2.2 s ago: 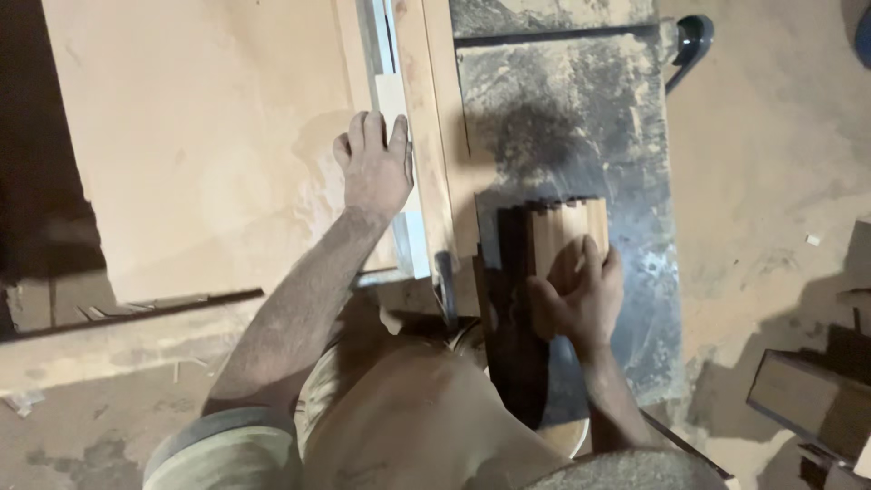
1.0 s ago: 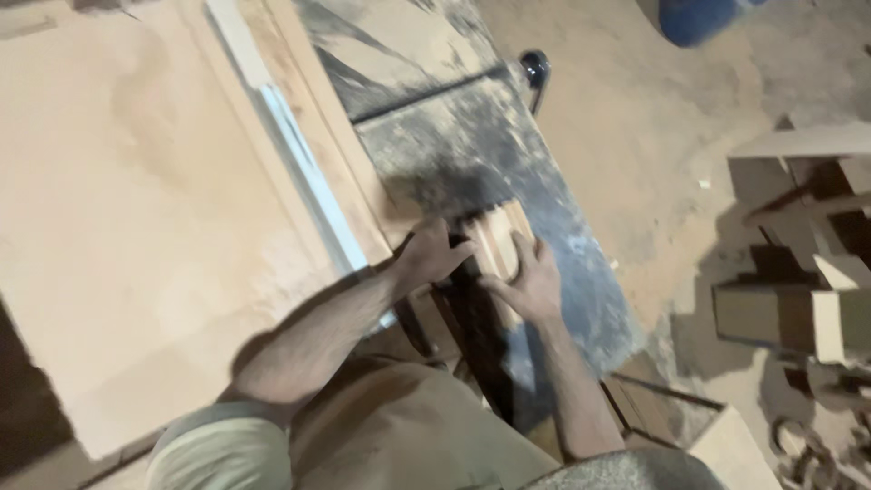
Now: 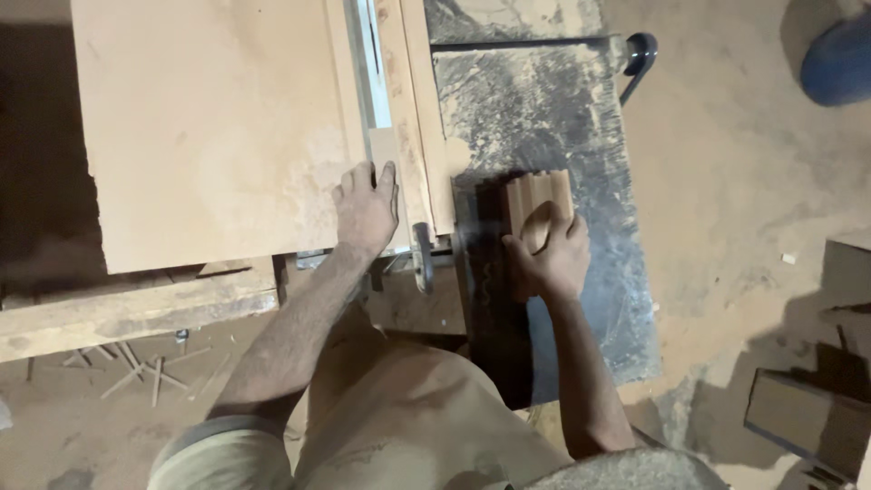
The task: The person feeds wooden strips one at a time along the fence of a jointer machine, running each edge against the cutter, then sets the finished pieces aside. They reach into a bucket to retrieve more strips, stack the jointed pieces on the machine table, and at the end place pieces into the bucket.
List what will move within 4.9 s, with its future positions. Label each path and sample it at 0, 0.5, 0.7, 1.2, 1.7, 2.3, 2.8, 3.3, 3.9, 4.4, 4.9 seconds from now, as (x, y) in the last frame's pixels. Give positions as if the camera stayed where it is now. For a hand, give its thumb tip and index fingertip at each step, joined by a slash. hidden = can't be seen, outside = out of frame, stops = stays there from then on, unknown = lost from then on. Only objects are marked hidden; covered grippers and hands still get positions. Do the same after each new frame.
bundle of wooden strips: (540, 231) (541, 238) (542, 238) (539, 239) (537, 223) (539, 215) (539, 225) (539, 236) (533, 226) (531, 222) (527, 216)
tan wooden strip: (389, 186) (381, 118) (373, 87) outside outside outside hidden hidden hidden hidden hidden
tan wooden strip: hidden hidden hidden hidden (511, 227) (384, 178) (386, 159) (372, 68) outside stops
tan wooden strip: hidden hidden hidden hidden hidden hidden hidden hidden hidden (508, 220) (373, 159)
left hand: (394, 189)/(387, 170) (385, 117)/(380, 89) (378, 82)/(373, 56) outside (516, 227)/(503, 210) (376, 160)/(371, 143) (389, 159)/(380, 131) (374, 70)/(366, 40) outside (514, 213)/(497, 202) (360, 146)/(345, 113)
right hand: (509, 242)/(554, 204) (511, 256)/(559, 216) (508, 261)/(558, 221) (505, 257)/(561, 222) (507, 250)/(555, 202) (507, 227)/(552, 192) (508, 244)/(553, 203) (510, 260)/(556, 220) (510, 244)/(564, 208) (507, 241)/(559, 200) (499, 231)/(550, 191)

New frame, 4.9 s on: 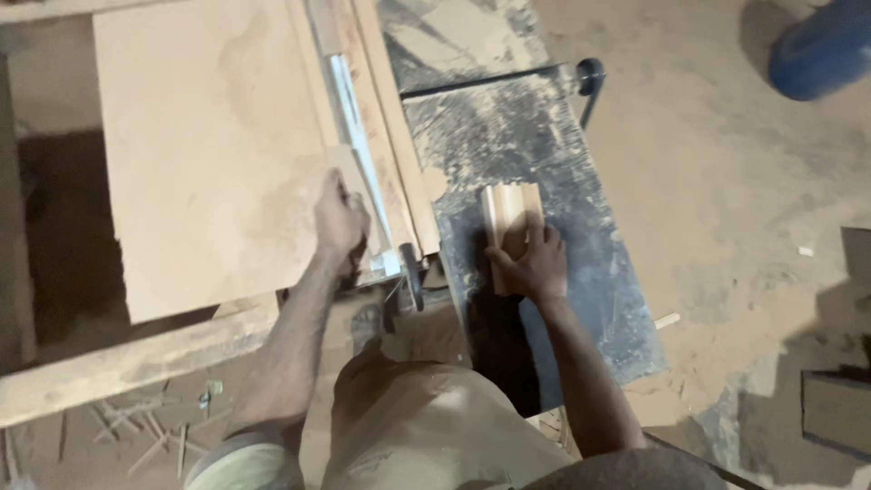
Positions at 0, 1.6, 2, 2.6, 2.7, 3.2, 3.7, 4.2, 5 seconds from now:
bundle of wooden strips: (514, 237) (521, 247) (517, 231) (517, 235) (519, 237) (526, 255) (528, 272) (512, 256) (511, 233)
tan wooden strip: (358, 200) (320, 8) (320, 8) hidden hidden hidden hidden hidden hidden
tan wooden strip: hidden hidden (495, 234) (376, 209) (375, 208) (362, 157) (346, 86) (325, 8) (325, 8)
left hand: (350, 193)/(334, 167) (414, 106)/(409, 97) (510, 240)/(486, 223) (373, 204)/(363, 183) (381, 211)/(372, 193) (370, 173)/(363, 152) (346, 95)/(337, 76) (436, 157)/(433, 140) (353, 172)/(327, 141)
right hand: (489, 255)/(532, 211) (498, 270)/(545, 231) (495, 255)/(536, 212) (499, 253)/(526, 213) (505, 261)/(530, 224) (515, 308)/(541, 272) (515, 322)/(544, 287) (506, 310)/(532, 274) (503, 269)/(520, 241)

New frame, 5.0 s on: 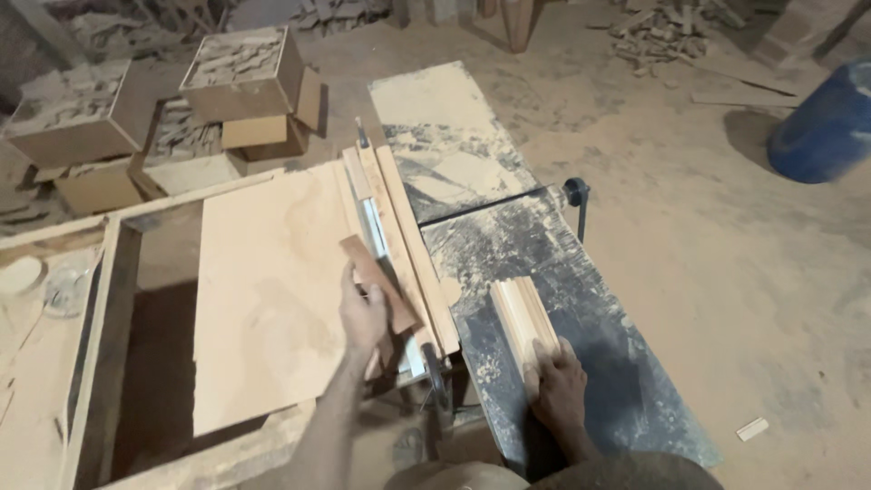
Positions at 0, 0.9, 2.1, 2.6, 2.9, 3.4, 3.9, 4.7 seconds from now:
bundle of wooden strips: (528, 333) (540, 346) (532, 337) (528, 323) (525, 320) (525, 322) (535, 329) (530, 331)
reddish-brown wooden strip: (378, 283) (393, 290) (362, 187) (362, 187) (362, 187) (362, 187) hidden hidden
reddish-brown wooden strip: hidden hidden hidden hidden (502, 329) (400, 329) (402, 307) (369, 192)
left hand: (380, 291)/(359, 268) (399, 292)/(390, 277) (528, 355)/(509, 342) (523, 325)/(523, 328) (511, 322)/(510, 322) (394, 322)/(379, 302) (405, 307)/(395, 290) (370, 187)/(361, 174)
right hand: (527, 370)/(538, 341) (532, 401)/(548, 359) (525, 399)/(543, 356) (526, 362)/(548, 326) (527, 359)/(547, 325) (512, 343)/(536, 321) (520, 347)/(551, 327) (518, 350)/(553, 319)

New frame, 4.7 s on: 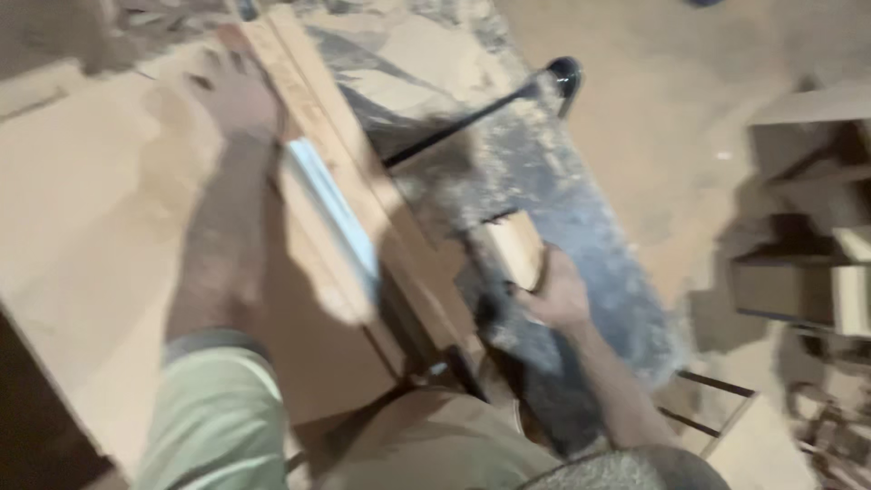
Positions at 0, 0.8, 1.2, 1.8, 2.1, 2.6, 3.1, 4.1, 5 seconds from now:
bundle of wooden strips: (520, 261) (579, 296) (555, 306) (551, 290) (555, 293) (562, 305) (559, 304) (524, 280) (550, 296)
reddish-brown wooden strip: (261, 82) (294, 133) (294, 133) (294, 133) (294, 133) (294, 133) hidden hidden hidden
pale wooden strip: hidden hidden (547, 315) (396, 318) (398, 303) (337, 208) (261, 83) (286, 105) hidden
pale wooden strip: hidden hidden hidden hidden hidden hidden hidden (415, 261) (355, 243)
left hand: (260, 72)/(234, 46) (500, 303)/(487, 290) (539, 305)/(517, 293) (371, 303)/(341, 271) (388, 286)/(374, 265) (335, 210)/(321, 184) (259, 64)/(237, 42) (387, 257)/(357, 225) (355, 233)/(337, 209)
right hand: (512, 285)/(542, 245) (563, 321)/(593, 297) (543, 334)/(573, 304) (535, 307)/(568, 264) (537, 306)/(567, 272) (546, 325)/(574, 292) (544, 316)/(578, 279) (513, 287)/(538, 254) (538, 307)/(562, 291)

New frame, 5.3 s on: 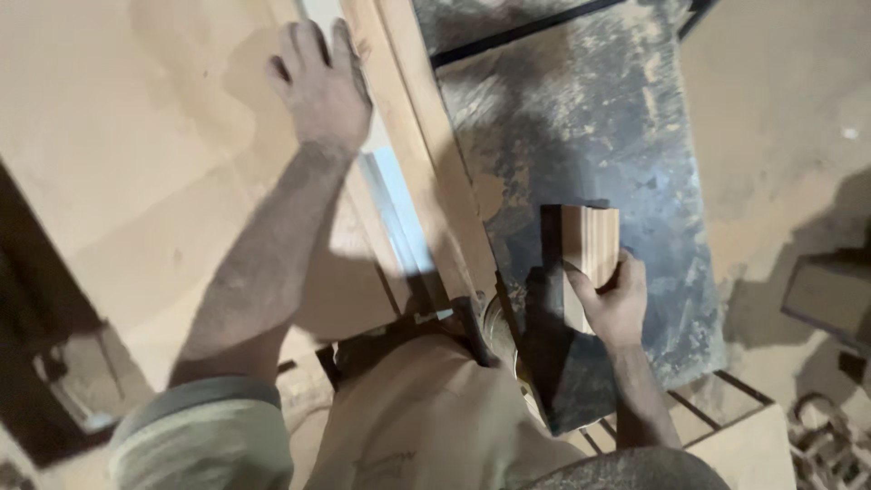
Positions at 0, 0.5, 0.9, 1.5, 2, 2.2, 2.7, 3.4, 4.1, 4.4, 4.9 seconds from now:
bundle of wooden strips: (591, 265) (577, 248) (555, 264) (571, 262) (570, 267) (563, 263) (558, 271) (555, 226) (556, 262) (557, 272) (562, 280)
pale wooden strip: (348, 75) outside outside hidden hidden hidden hidden hidden hidden hidden hidden
pale wooden strip: hidden hidden (562, 398) (434, 337) (423, 278) (397, 201) (328, 7) (372, 116) (372, 116) (372, 116) hidden
pale wooden strip: hidden hidden hidden hidden hidden hidden hidden (553, 274) (415, 234) (385, 155) outside
left hand: (352, 61)/(334, 24) outside (545, 280)/(544, 239) (414, 242)/(392, 228) (415, 209)/(400, 180) (396, 160)/(379, 130) outside (532, 248)/(529, 187) (412, 210)/(396, 181) (388, 143)/(371, 112) outside
right hand: (571, 271)/(609, 252) (556, 246)/(595, 246) (547, 278)/(579, 262) (573, 291)/(583, 254) (564, 305)/(592, 285) (563, 301)/(580, 289) (556, 302)/(583, 287) (546, 282)/(562, 249) (553, 300)/(565, 281) (551, 309)/(562, 291) (556, 308)/(577, 289)

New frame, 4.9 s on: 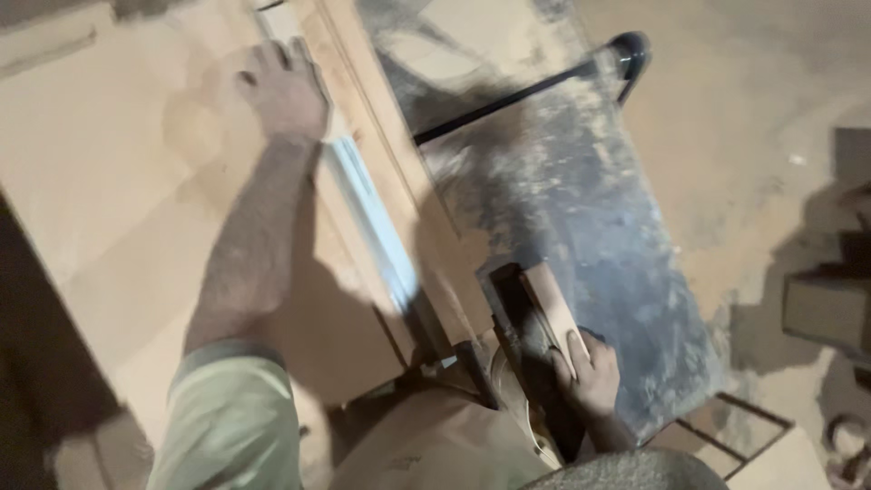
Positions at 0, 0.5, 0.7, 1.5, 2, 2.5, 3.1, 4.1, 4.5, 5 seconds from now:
bundle of wooden strips: (555, 321) (533, 283) (540, 289) (533, 316) (547, 334) (551, 291) (494, 301) (560, 293) (558, 299) (569, 314)
pale wooden strip: (303, 75) (291, 62) (291, 62) (291, 62) (291, 62) hidden hidden hidden hidden hidden
pale wooden strip: hidden (522, 319) (480, 332) (384, 243) (330, 127) (304, 80) stops
dark brown strip with pale patch: hidden hidden hidden hidden hidden hidden (480, 294) (385, 259) (392, 246) (349, 163)
left hand: (311, 67)/(297, 44) (512, 303)/(503, 258) (471, 305)/(441, 246) (385, 234)/(369, 210) (333, 128)/(317, 103) (392, 188)/(375, 147) (488, 317)/(486, 295) (381, 259)/(353, 225) (395, 251)/(384, 224) (350, 168)/(337, 138)
right hand: (554, 350)/(571, 328) (534, 341)/(546, 306) (541, 338)/(555, 308) (541, 350)/(547, 326) (553, 364)/(559, 342) (546, 331)/(553, 301) (497, 317)/(489, 284) (556, 323)/(566, 303) (562, 332)/(570, 314) (567, 349)/(585, 328)

